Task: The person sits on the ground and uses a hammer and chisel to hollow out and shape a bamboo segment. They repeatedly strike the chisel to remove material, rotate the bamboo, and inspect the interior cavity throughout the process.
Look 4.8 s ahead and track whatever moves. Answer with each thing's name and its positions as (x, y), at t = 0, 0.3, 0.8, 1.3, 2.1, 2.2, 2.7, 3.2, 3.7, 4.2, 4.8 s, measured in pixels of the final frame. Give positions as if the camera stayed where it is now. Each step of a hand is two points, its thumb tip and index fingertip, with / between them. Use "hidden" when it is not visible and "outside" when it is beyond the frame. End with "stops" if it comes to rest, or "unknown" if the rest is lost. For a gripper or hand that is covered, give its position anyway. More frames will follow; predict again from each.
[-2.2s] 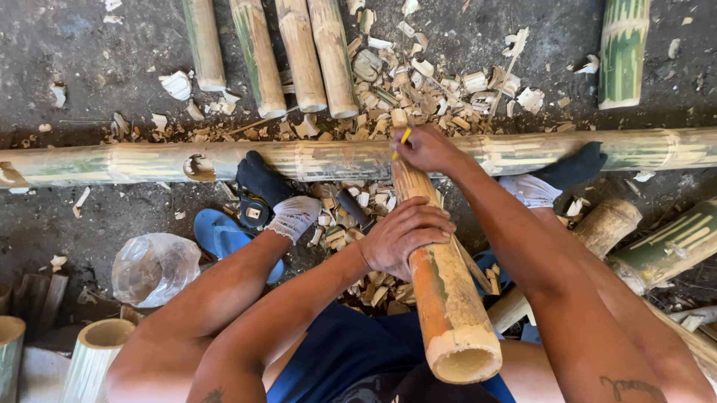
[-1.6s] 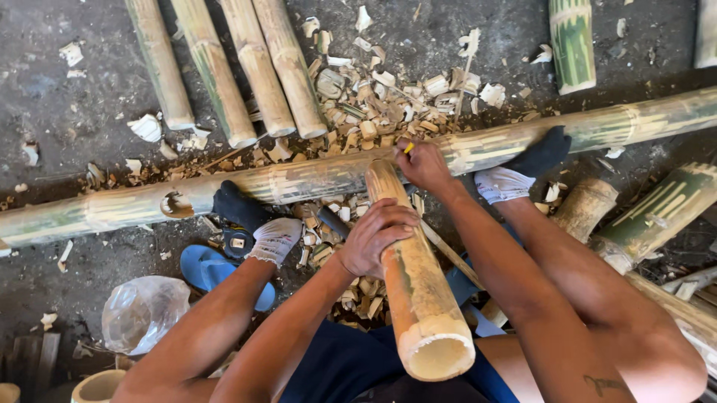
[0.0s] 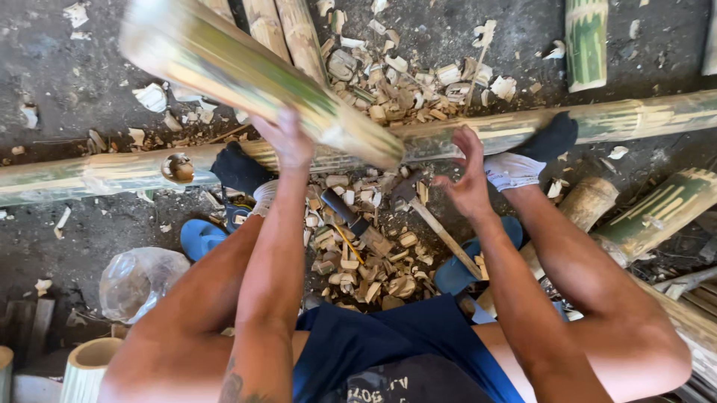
short bamboo segment: (263, 81) (358, 75) (384, 53) (378, 62) stops
wooden-handled chisel: (358, 225) (358, 225) (356, 234) (372, 197) (389, 189) (385, 191) (384, 192) (388, 188) (382, 187) (376, 186) (371, 179)
claw hammer: (435, 224) (435, 224) (435, 224) (425, 218) (465, 193) (461, 198) (438, 224) (425, 227) (421, 229) (415, 233) (400, 240)
left hand: (294, 104)/(271, 85) (345, 37)/(302, 23) (362, 259)/(379, 246) (380, 227)/(396, 194) (394, 222)/(421, 213) (388, 225)/(415, 216) (390, 227)/(411, 204) (399, 221)/(413, 191) (393, 220)/(407, 195) (390, 219)/(398, 198) (385, 211)/(389, 187)
right hand: (418, 189)/(449, 128) (384, 173)/(401, 125) (392, 92)/(416, 69) (418, 226)/(428, 212) (463, 204)/(468, 198) (458, 213)/(467, 207) (435, 247)/(449, 231) (423, 249)/(446, 233) (417, 259)/(441, 239) (405, 255)/(424, 236) (394, 253)/(411, 235)

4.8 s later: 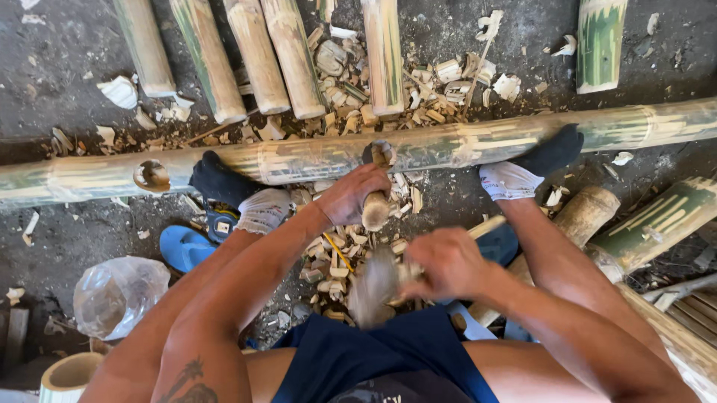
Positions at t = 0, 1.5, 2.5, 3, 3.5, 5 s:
wooden-handled chisel: (376, 190) (373, 189) (377, 164) (377, 166) (417, 201) (405, 189)
claw hammer: (409, 272) (404, 244) (406, 211) (403, 225) (463, 244) (445, 243)
left hand: (387, 216)/(393, 192) (367, 217)/(396, 199) (378, 202)/(391, 179) (380, 184)/(395, 156) (409, 228)/(443, 208) (394, 216)/(428, 201)
right hand: (398, 269)/(416, 249) (390, 266)/(422, 250) (384, 240)/(414, 234) (394, 236)/(411, 224) (446, 252)/(458, 243) (425, 263)/(451, 251)

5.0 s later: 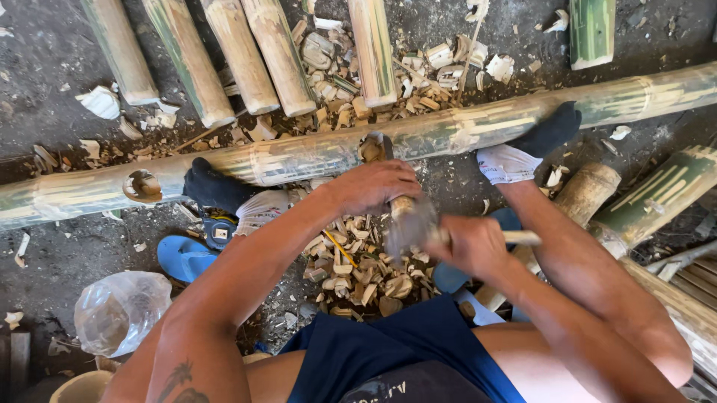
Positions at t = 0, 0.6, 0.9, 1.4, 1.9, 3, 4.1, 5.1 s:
wooden-handled chisel: (395, 184) (407, 172) (411, 185) (407, 181) (402, 176) (412, 174) (414, 167) (399, 161)
claw hammer: (439, 235) (437, 218) (446, 250) (445, 243) (438, 223) (454, 224) (462, 228) (441, 211)
left hand: (387, 211)/(420, 194) (411, 197)/(442, 180) (408, 216)/(443, 201) (409, 211)/(438, 196) (403, 199)/(431, 187) (425, 199)/(447, 178) (422, 191)/(447, 173) (410, 187)/(430, 165)
right hand: (421, 257)/(447, 242) (428, 235)/(446, 223) (431, 262)/(449, 243) (430, 256)/(450, 243) (433, 235)/(449, 230) (444, 235)/(453, 227) (452, 232)/(453, 225) (441, 222)/(443, 215)

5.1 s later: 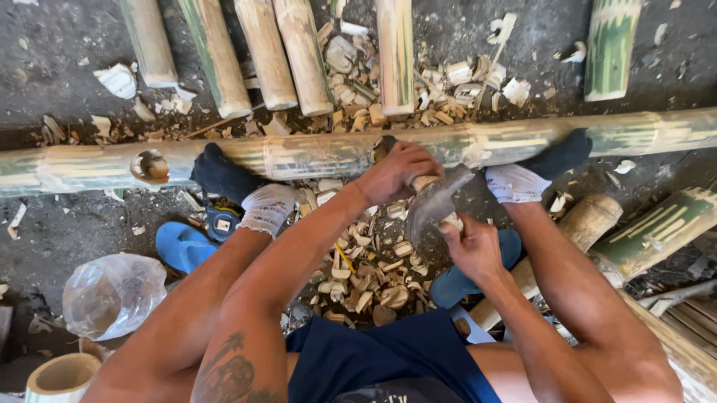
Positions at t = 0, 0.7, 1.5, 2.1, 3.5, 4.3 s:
wooden-handled chisel: (411, 168) (387, 182) (375, 178) (381, 140) (383, 179) (386, 170)
claw hammer: (449, 221) (418, 240) (417, 229) (414, 167) (473, 174) (417, 250)
left hand: (419, 194)/(442, 174) (371, 203)/(404, 191) (372, 188)/(394, 180) (395, 167)/(406, 130) (374, 197)/(402, 192) (379, 178)/(402, 175)
right hand: (448, 230)/(450, 225) (408, 247)/(426, 243) (408, 244)/(428, 239) (410, 184)/(428, 189) (468, 186)/(470, 194) (410, 256)/(434, 246)

